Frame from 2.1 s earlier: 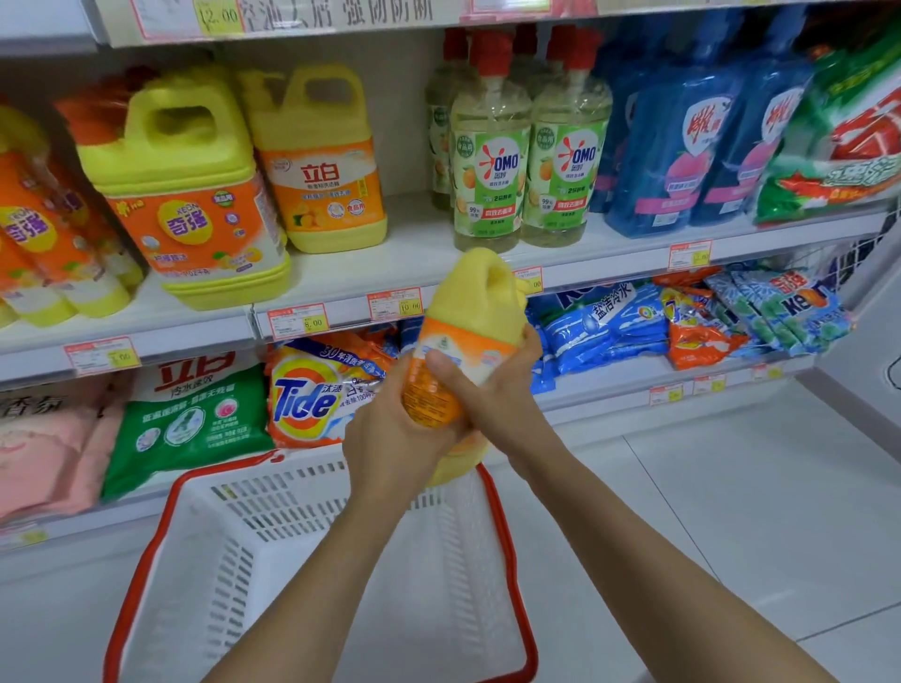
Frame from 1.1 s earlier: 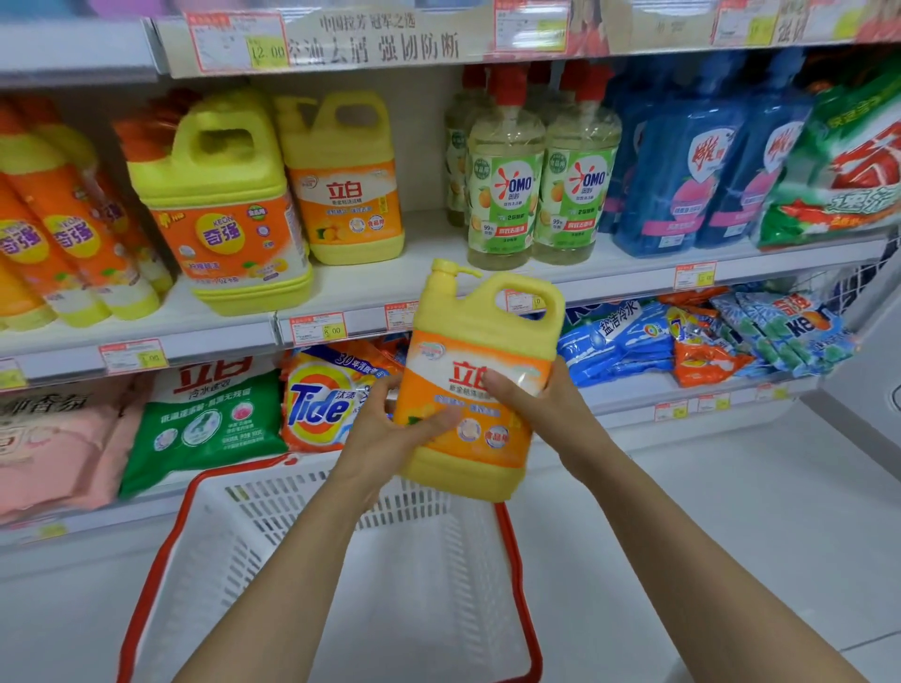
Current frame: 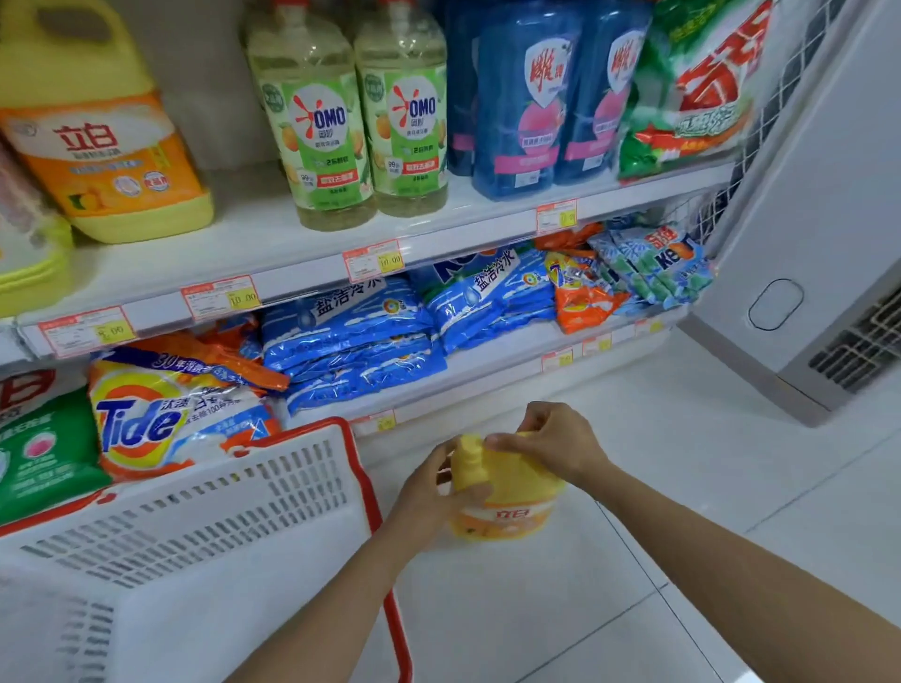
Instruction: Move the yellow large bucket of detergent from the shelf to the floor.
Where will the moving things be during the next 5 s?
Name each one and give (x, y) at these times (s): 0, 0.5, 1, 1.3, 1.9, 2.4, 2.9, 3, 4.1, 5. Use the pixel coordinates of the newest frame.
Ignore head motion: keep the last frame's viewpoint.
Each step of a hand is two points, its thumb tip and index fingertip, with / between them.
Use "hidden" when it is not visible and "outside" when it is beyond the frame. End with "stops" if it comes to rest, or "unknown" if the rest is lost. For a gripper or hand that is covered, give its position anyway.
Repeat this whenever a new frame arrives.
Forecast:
yellow Liby detergent jug with yellow pump: (504, 487) (506, 517) stops
yellow Liby detergent jug with yellow pump: (96, 127) (96, 127) (96, 127) (96, 127) (126, 138) (135, 136) (165, 238) (190, 266) (287, 306) (291, 323)
left hand: (495, 487)/(469, 442) (478, 485)/(478, 486) (274, 342)/(274, 313) (134, 306)/(112, 249) (132, 327)/(113, 262) (68, 275)/(41, 231) (65, 268)/(31, 236) (75, 271)/(67, 260) (241, 342)/(195, 283) (253, 347)/(240, 313)
right hand: (484, 438)/(527, 441) (497, 472)/(527, 481) (368, 340)/(373, 337) (152, 208)/(183, 181) (88, 189)/(170, 167) (122, 144)/(170, 162) (139, 297)/(235, 185) (181, 293)/(248, 190) (290, 297)/(335, 267) (289, 308)/(357, 274)

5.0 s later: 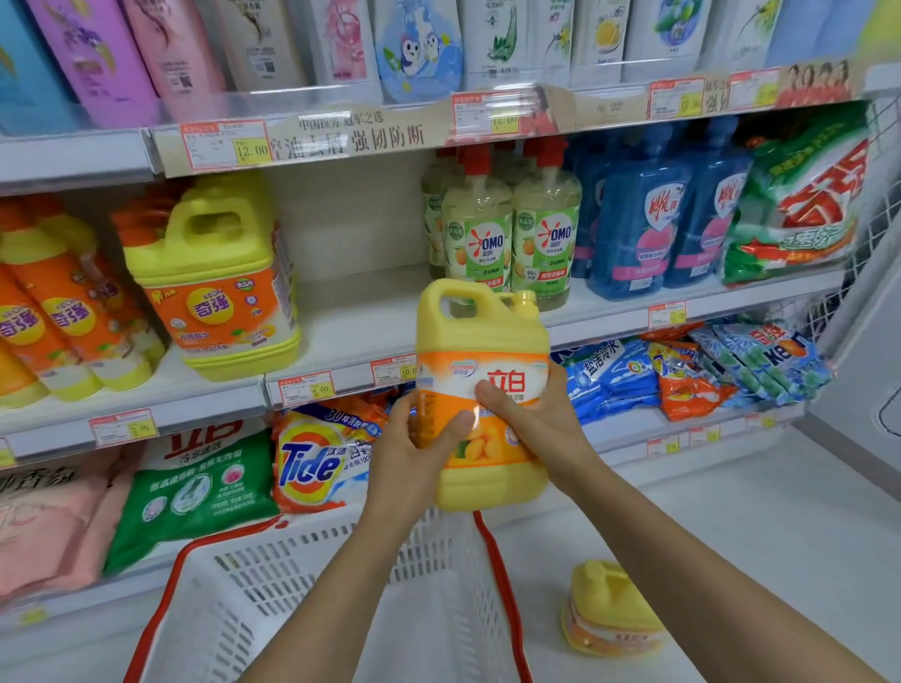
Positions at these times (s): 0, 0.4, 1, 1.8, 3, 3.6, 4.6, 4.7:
yellow Liby detergent jug with yellow pump: (612, 610) (612, 610) (612, 610) (612, 610) (612, 610) (612, 610) (559, 515) (541, 497)
yellow Liby detergent jug with yellow pump: (481, 394) (475, 404) (465, 414) (471, 400) (351, 242) (339, 228) stops
left hand: (469, 411)/(441, 384) (424, 407)/(443, 401) (492, 422)/(464, 394) (466, 424)/(433, 375) (356, 317)/(339, 276) (502, 501)/(499, 484) (560, 546)/(519, 464) (536, 509)/(504, 447)
right hand: (486, 384)/(518, 359) (506, 381)/(502, 366) (496, 379)/(498, 352) (491, 436)/(513, 339) (355, 267)/(392, 213) (497, 372)/(496, 365) (554, 438)/(565, 466) (531, 420)/(551, 444)

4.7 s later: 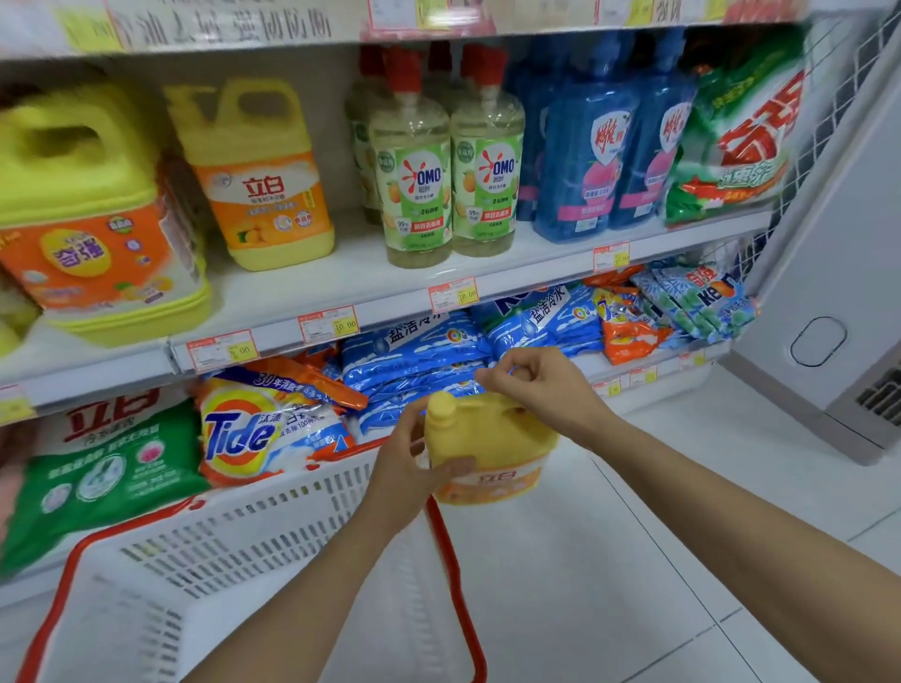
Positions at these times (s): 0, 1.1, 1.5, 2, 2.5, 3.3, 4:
yellow Liby detergent jug with yellow pump: (487, 448) (276, 256) (270, 204) (264, 192) stops
yellow Keon detergent jug with red pump: (92, 225) (92, 225) (92, 225) (92, 225) (92, 225) (28, 236) (3, 374)
left hand: (481, 461)/(448, 399) (273, 285)/(192, 204) (251, 227)/(185, 190) (262, 253)/(190, 185) (137, 327)/(55, 282) outside outside
right hand: (474, 369)/(497, 393) (282, 289)/(313, 167) (267, 231)/(315, 135) (267, 194)/(308, 125) (207, 188)/(267, 138) outside/(48, 189) outside/(51, 312)

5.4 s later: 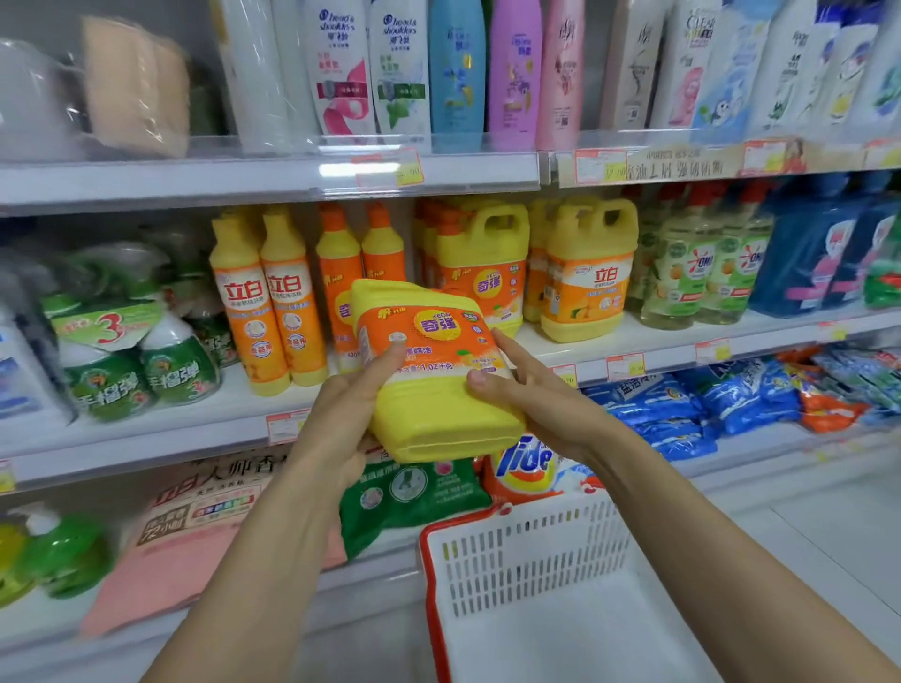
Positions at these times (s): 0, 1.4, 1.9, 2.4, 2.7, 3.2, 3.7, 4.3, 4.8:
yellow Keon detergent jug with red pump: (434, 370) (418, 390) (343, 403) (353, 455) (343, 439) (291, 549) (294, 667) outside outside
left hand: (408, 340)/(415, 353) (407, 372)/(361, 347) (404, 408)/(359, 347) (379, 421)/(388, 405) (366, 422)/(340, 378) (302, 538)/(289, 486) outside/(289, 643) outside (371, 405)/(374, 382)
right hand: (465, 372)/(481, 329) (423, 392)/(456, 372) (401, 422)/(372, 380) (368, 429)/(400, 357) (353, 425)/(403, 343) (323, 474)/(331, 465) (316, 641)/(337, 615) outside (414, 395)/(413, 389)

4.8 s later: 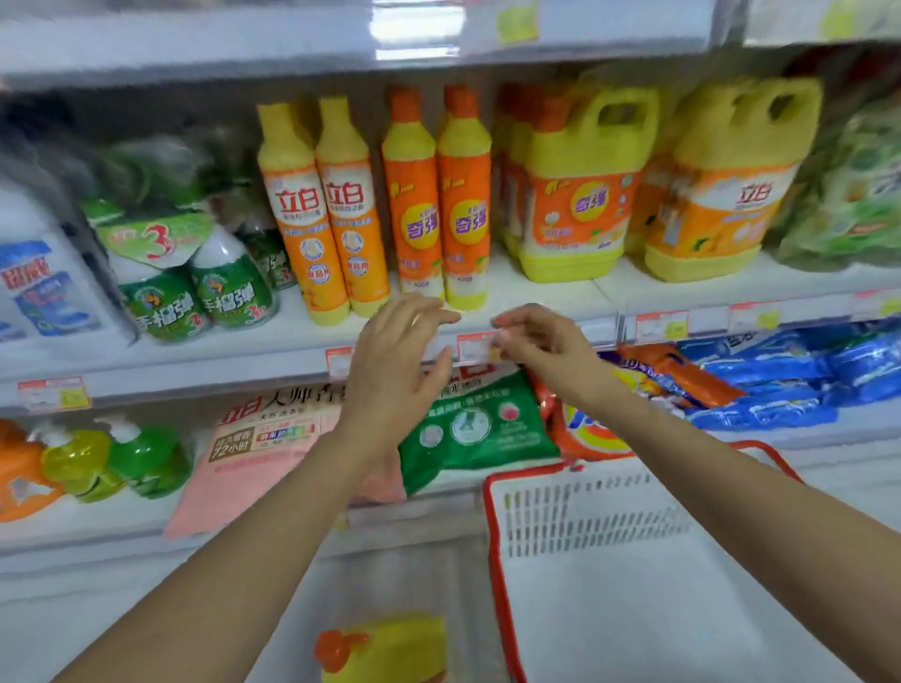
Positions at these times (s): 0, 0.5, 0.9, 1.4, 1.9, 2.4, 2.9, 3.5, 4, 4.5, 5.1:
yellow Keon detergent jug with red pump: (583, 186) (581, 190) (596, 202) (580, 253) (557, 336) (543, 319) (564, 315) (536, 310) (545, 280) (495, 343) (458, 341)
left hand: (448, 347)/(450, 319) (510, 328)/(508, 274) (509, 332)/(506, 278) (545, 276)/(531, 264) (512, 317)/(512, 343) (633, 391)/(502, 267) (583, 341)/(523, 279) (543, 328)/(516, 291) (520, 316)/(464, 254) (463, 323)/(442, 295) (527, 342)/(391, 258)
right hand: (496, 337)/(495, 329) (577, 187)/(622, 175) (594, 193)/(640, 194) (597, 220)/(592, 237) (612, 287)/(593, 289) (568, 291)/(553, 290) (604, 268)/(512, 289) (556, 299)/(592, 231) (571, 279)/(581, 240) (535, 316)/(525, 285) (536, 270)/(496, 295)

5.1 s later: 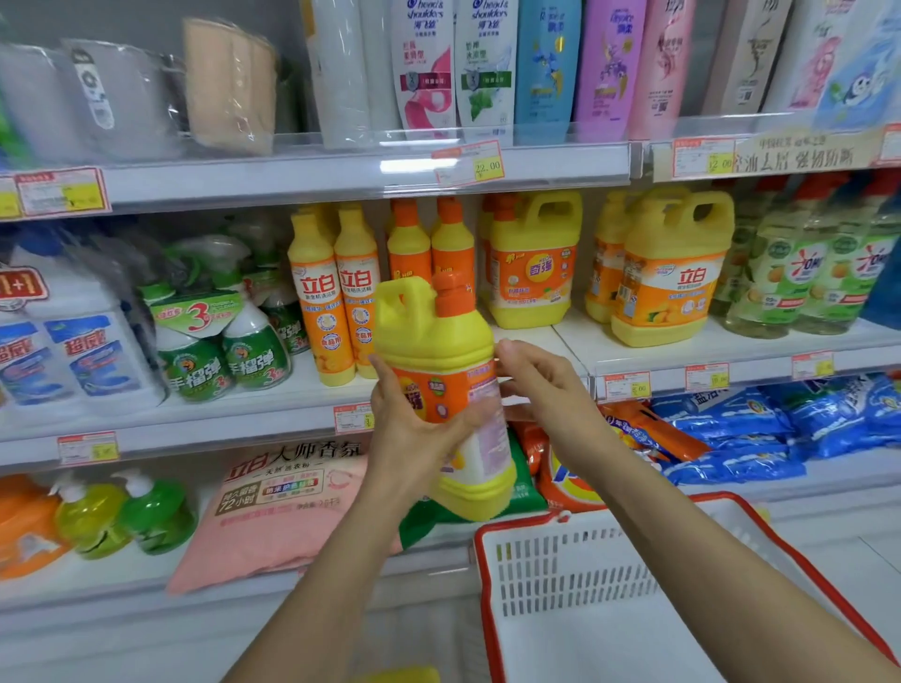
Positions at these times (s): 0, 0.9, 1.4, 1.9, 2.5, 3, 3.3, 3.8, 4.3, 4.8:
yellow Keon detergent jug with red pump: (443, 399) (417, 454) (344, 576) (355, 646) (359, 682) (374, 659) hidden hidden hidden hidden
yellow Keon detergent jug with red pump: (532, 259) (532, 259) (532, 259) (532, 259) (532, 259) (532, 259) (532, 259) (529, 262) (539, 280) (546, 315)
left hand: (497, 399)/(392, 334) (414, 432)/(394, 411) (341, 601)/(335, 540) (348, 623)/(359, 622) (344, 661)/(349, 670) (394, 453)/(402, 435) (482, 393)/(482, 350) (484, 389)/(475, 350) (487, 387)/(479, 351) (507, 353)/(474, 318)
right hand: (504, 344)/(476, 363) (469, 350)/(467, 324) (359, 551)/(376, 532) (373, 628)/(384, 612) (371, 663)/(390, 655) (429, 435)/(428, 434) (530, 310)/(552, 294) (530, 290)/(557, 297) (538, 279)/(543, 295) (564, 316)/(556, 321)

